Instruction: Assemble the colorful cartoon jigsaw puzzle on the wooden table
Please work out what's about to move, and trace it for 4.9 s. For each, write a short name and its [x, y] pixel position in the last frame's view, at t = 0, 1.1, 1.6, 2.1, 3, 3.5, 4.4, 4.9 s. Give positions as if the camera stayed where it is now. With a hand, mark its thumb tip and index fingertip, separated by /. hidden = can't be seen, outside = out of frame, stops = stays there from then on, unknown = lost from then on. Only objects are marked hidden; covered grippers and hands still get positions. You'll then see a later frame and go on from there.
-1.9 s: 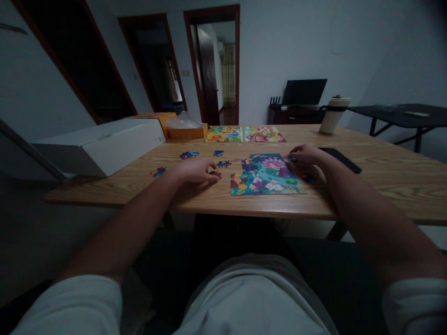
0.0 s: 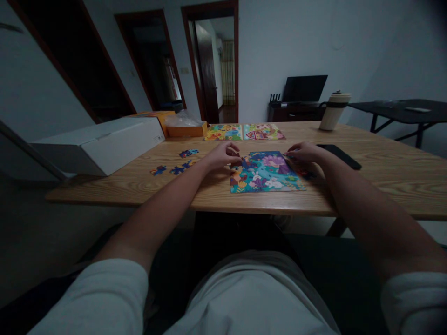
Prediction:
purple and brown puzzle piece: [236, 165] [236, 166] [232, 165] [228, 164] [221, 160] stops
left hand: [242, 161]/[239, 153] [240, 171]/[239, 168] [229, 172]/[240, 172] [227, 179]/[230, 172] [229, 178]/[220, 177] [230, 179]/[219, 178] [228, 182]/[236, 179] [220, 159]/[223, 152]

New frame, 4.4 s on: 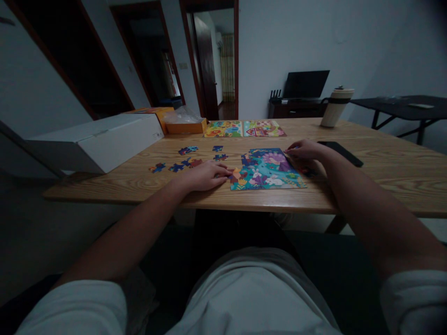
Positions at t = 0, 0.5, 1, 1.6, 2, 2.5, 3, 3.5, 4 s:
purple and brown puzzle piece: [221, 157] [221, 157] [221, 158] [223, 160] [226, 164] stops
left hand: [228, 179]/[236, 176] [220, 156]/[223, 149] [217, 160]/[218, 156] [216, 163]/[220, 154] [217, 167]/[224, 163] [221, 168]/[226, 167] [214, 152]/[216, 152] [214, 151]/[215, 151] [202, 142]/[204, 140]
right hand: [287, 152]/[288, 154] [287, 153]/[288, 154] [287, 153]/[288, 154] [288, 153]/[289, 154] [288, 153]/[288, 153] [288, 153]/[288, 153] [296, 151]/[296, 152] unknown

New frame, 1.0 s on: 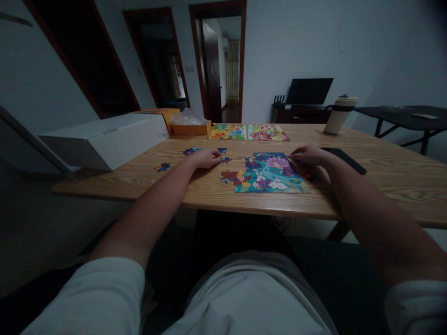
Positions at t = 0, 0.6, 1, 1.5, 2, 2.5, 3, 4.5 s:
purple and brown puzzle piece: [225, 160] [227, 162] [230, 166] stops
brown and orange puzzle piece: [199, 163] [199, 163] [199, 163] [199, 163] [199, 163] [199, 163] [199, 163] [219, 163]
left hand: [221, 162]/[221, 158] [220, 164]/[224, 156] [220, 169]/[227, 165] [225, 169]/[229, 169] [218, 153]/[220, 154] [218, 153]/[219, 153] [206, 144]/[209, 141] [220, 169]/[221, 158]

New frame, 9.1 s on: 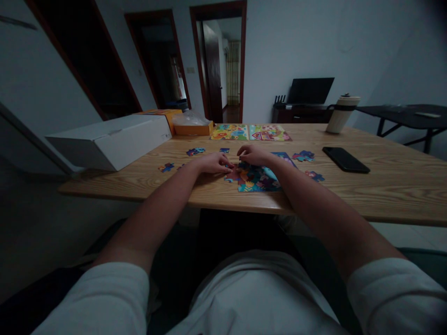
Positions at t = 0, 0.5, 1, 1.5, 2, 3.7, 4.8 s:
dark teal and purple puzzle piece: [243, 159] [235, 154] [232, 155] [232, 161] stops
orange and blue puzzle piece: [167, 167] [167, 167] [167, 167] [167, 167] [167, 167] [171, 166] [238, 161]
left hand: [230, 172]/[233, 170] [231, 158]/[232, 151] [230, 154]/[233, 151] [229, 161]/[231, 159] [221, 155]/[223, 154] [178, 169]/[177, 161] [232, 163]/[234, 160]
right hand: [242, 158]/[237, 157] [238, 151]/[237, 147] [237, 154]/[235, 154] [234, 159]/[233, 157] [236, 158]/[236, 156] [246, 143]/[243, 143] [243, 159]/[244, 161]

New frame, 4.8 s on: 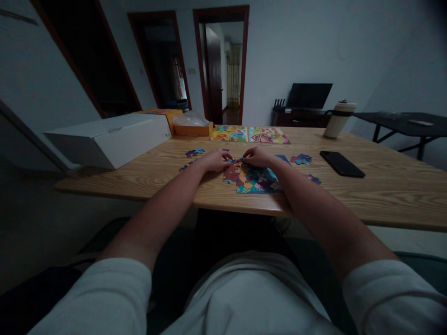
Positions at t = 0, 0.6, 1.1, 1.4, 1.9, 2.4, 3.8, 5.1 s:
orange and blue puzzle piece: [237, 162] [237, 164] [237, 164] [240, 165] [246, 166] [242, 165] stops
purple and blue puzzle piece: [190, 154] [190, 154] [190, 154] [190, 154] [190, 154] [190, 154] [194, 149] [219, 160]
left hand: [231, 164]/[232, 161] [232, 167]/[232, 164] [233, 167]/[233, 164] [238, 173]/[239, 170] [241, 175]/[246, 172] [228, 156]/[231, 150] [200, 149]/[197, 143] [221, 159]/[224, 159]
right hand: [242, 161]/[243, 162] [241, 170]/[241, 164] [241, 171]/[241, 168] [244, 171]/[242, 166] [248, 170]/[257, 169] [253, 156]/[259, 160] [256, 152]/[258, 154] [254, 157]/[256, 157]

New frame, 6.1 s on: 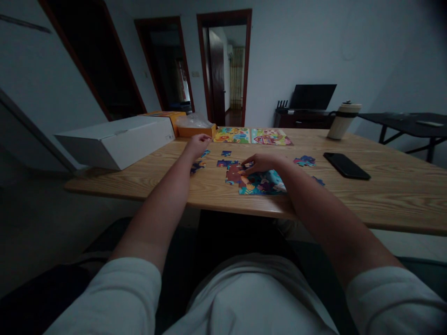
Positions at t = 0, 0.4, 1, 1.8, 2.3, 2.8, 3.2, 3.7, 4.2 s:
dark blue puzzle piece: [226, 154] [226, 154] [226, 154] [227, 153] [220, 150] [219, 147] [219, 146] [220, 148] [222, 149]
blue-violet puzzle piece: [309, 159] [309, 159] [309, 159] [309, 159] [307, 157] [309, 155] [311, 149] [307, 153] [306, 159]
left hand: [210, 141]/[213, 140] [206, 140]/[209, 136] [200, 172]/[198, 167] [224, 156]/[229, 147] [222, 152]/[222, 148] [216, 146]/[215, 143] stops
right hand: [242, 175]/[242, 166] [243, 171]/[243, 165] [315, 153]/[318, 151] [307, 160]/[310, 153] [306, 160]/[309, 153] [309, 158]/[310, 148] [312, 152]/[316, 140] [306, 155]/[310, 148] [305, 163]/[308, 158]

